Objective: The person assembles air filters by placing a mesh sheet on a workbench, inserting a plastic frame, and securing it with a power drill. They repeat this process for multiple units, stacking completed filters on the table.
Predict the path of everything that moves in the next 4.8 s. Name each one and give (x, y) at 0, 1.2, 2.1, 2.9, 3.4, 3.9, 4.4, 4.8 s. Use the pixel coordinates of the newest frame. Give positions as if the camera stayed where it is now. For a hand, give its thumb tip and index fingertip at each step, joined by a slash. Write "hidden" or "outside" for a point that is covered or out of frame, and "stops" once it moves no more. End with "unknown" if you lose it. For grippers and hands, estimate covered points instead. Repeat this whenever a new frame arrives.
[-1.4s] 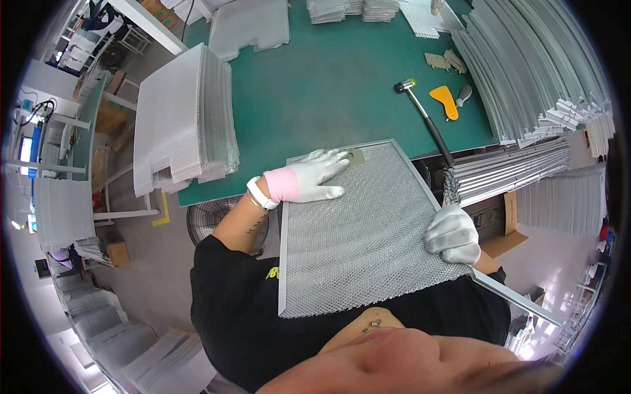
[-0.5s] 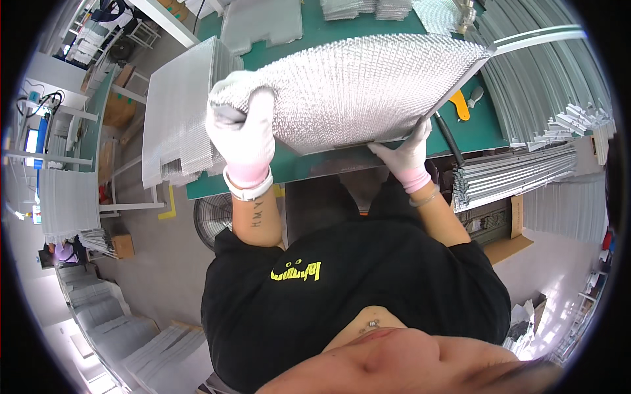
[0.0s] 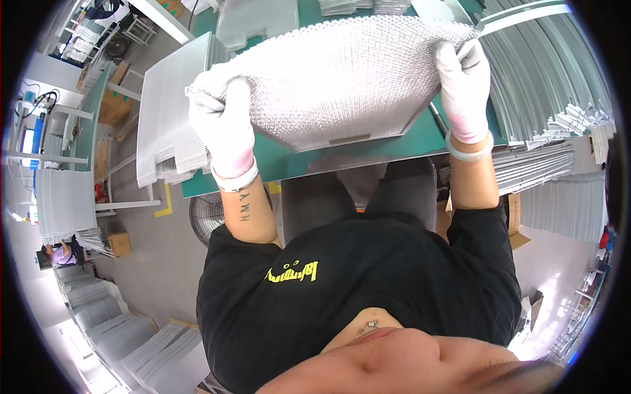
metal-framed mesh filter: (340, 87) (367, 222) (372, 217) (372, 225) (373, 223) (373, 225) (374, 221) (369, 174)
yellow plastic scraper: (457, 97) (457, 97) (452, 93) (409, 119) (375, 139) (422, 114) (456, 96) (461, 110)
left hand: (245, 82)/(235, 72) (368, 137)/(370, 134) (335, 259)/(382, 223) (324, 241)/(335, 220) (318, 236)/(335, 220) (321, 237)/(335, 218) (324, 238)/(338, 217) (308, 186)/(316, 161)
right hand: (437, 44)/(439, 44) (450, 247)/(451, 234) (457, 104)/(455, 88) (394, 143)/(387, 139) (393, 139)/(388, 139) (385, 147)/(383, 145) (458, 91)/(463, 75) (457, 170)/(450, 149)

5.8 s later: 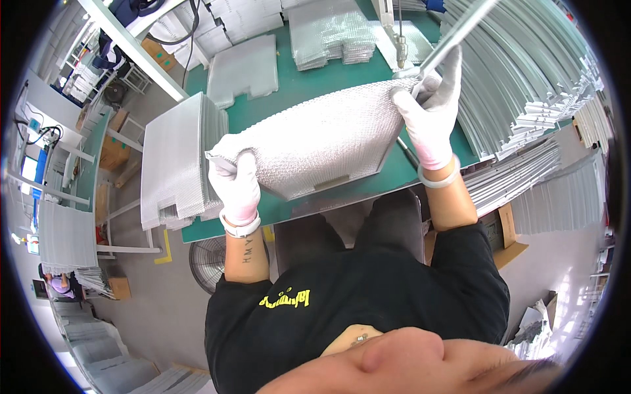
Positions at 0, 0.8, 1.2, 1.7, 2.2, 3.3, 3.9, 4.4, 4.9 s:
metal-framed mesh filter: (323, 143) (310, 173) (304, 166) (300, 159) (306, 146) (277, 134) stops
mallet with black handle: (406, 151) (406, 151) (406, 151) (406, 151) (406, 151) (533, 86) (419, 122) (402, 150) (402, 150)
left hand: (249, 153)/(242, 142) (257, 152)/(221, 135) (262, 140)/(215, 136) (239, 138)/(217, 124) (232, 136)/(215, 120) (375, 109)/(354, 67) (370, 111)/(351, 67) (374, 124)/(364, 108) (379, 120)/(363, 111)
right hand: (394, 93)/(424, 45) (351, 140)/(325, 130) (355, 127)/(301, 120) (342, 121)/(295, 110) (399, 90)/(384, 60) (519, 131)/(529, 81) (447, 157)/(434, 119) (413, 111)/(412, 83) outside

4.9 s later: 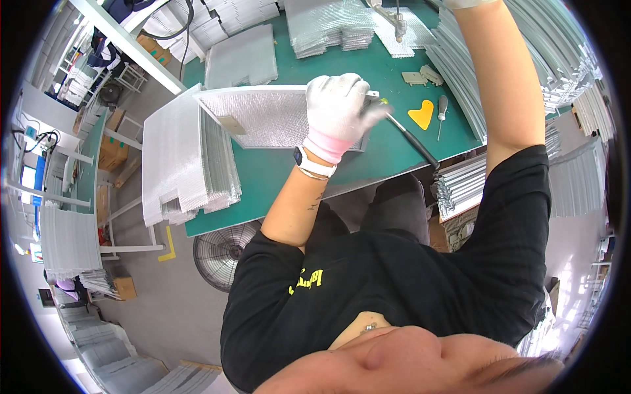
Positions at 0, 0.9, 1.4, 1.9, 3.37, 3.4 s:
metal-framed mesh filter: (278, 116) (280, 117) (269, 133) (278, 113) (396, 219) (395, 220)
power drill with screw feeder: (392, 15) (319, 19) (299, 38) (345, 20) (365, 95) (365, 96)
left hand: (382, 103)/(366, 93) (374, 96)/(371, 85) (379, 96)/(366, 96) (371, 101)/(363, 97) (373, 212)/(375, 186) (373, 213)/(374, 187)

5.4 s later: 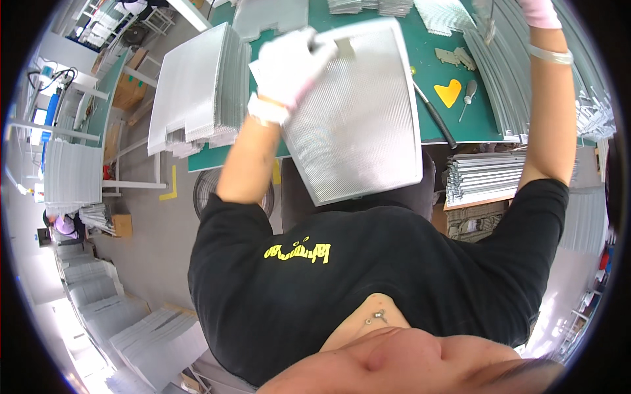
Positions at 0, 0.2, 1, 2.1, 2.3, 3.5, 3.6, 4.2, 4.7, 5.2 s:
metal-framed mesh filter: (353, 113) (339, 89) (345, 62) (310, 39) (312, 41) (321, 80) (327, 79) (380, 125) hidden hidden
mallet with black handle: (430, 106) (430, 106) (417, 89) (449, 99) (480, 69) (430, 94) stops
left hand: (333, 48)/(313, 48) (292, 20)/(278, 24) (364, 44)/(367, 31) (391, 45)/(387, 32) (404, 54)/(393, 31) (347, 86)/(331, 82) (289, 95)/(302, 93) (240, 58)/(299, 94) (208, 100)/(187, 93) (216, 109)/(189, 109)

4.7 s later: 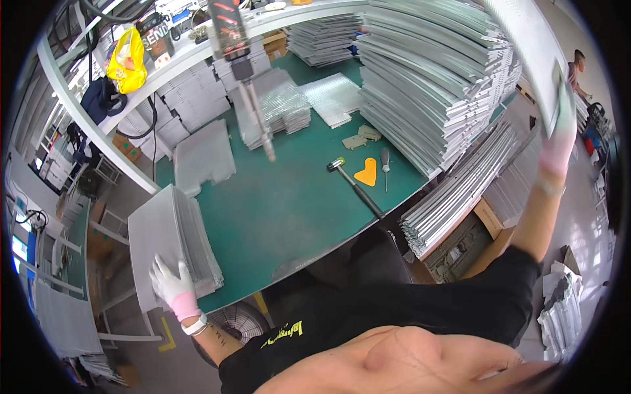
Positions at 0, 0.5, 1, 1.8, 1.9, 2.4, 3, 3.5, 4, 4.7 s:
notched mesh sheet: (156, 241) (156, 242) (149, 246) (156, 248) (159, 249) (158, 250) (122, 225) (275, 223) (272, 218) (272, 218)
notched mesh sheet: (203, 156) (203, 156) (203, 156) (203, 156) (203, 156) (203, 156) (203, 156) (203, 156) (196, 159) (180, 132)
left hand: (178, 260)/(158, 256) (187, 266)/(164, 269) (141, 259)/(132, 259) (170, 274)/(147, 267) (163, 270)/(139, 262) (181, 278)/(149, 276) (113, 294)/(105, 280) (305, 248)/(279, 235) (270, 238)/(250, 221) (270, 236)/(250, 220)
right hand: (564, 86)/(559, 71) (514, 7)/(516, 11) (425, 170)/(421, 161) (373, 245)/(369, 239) (373, 246)/(369, 240) (367, 250)/(363, 243) (371, 243)/(367, 236) (311, 216)/(296, 206) (221, 166)/(226, 152) (193, 115)/(187, 105)

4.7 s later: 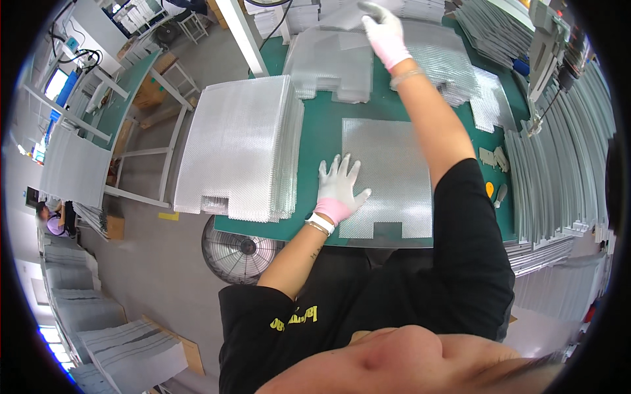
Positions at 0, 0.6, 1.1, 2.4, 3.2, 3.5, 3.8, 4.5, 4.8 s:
notched mesh sheet: (340, 25) (387, 151) (393, 176) (390, 176) (390, 176) (390, 176) (390, 176) (390, 176) hidden
notched coarse mesh sheet: (436, 57) (436, 57) (436, 57) (436, 57) (432, 57) (432, 56) (443, 38) (393, 171) (385, 176)
left hand: (366, 190)/(355, 160) (330, 196)/(326, 167) (357, 202)/(331, 171) (354, 204)/(354, 179) (353, 204)/(353, 179) (354, 204)/(354, 179) (355, 202)/(352, 179) (361, 206)/(333, 180) (356, 203)/(333, 181)
right hand: (364, 17)/(360, 2) (438, 190)/(440, 171) (421, 210)/(430, 193) (464, 79)/(470, 78) (459, 82)/(462, 81) (463, 60)/(470, 42) (488, 45)/(489, 30) (430, 213)/(440, 188) (420, 207)/(427, 188)

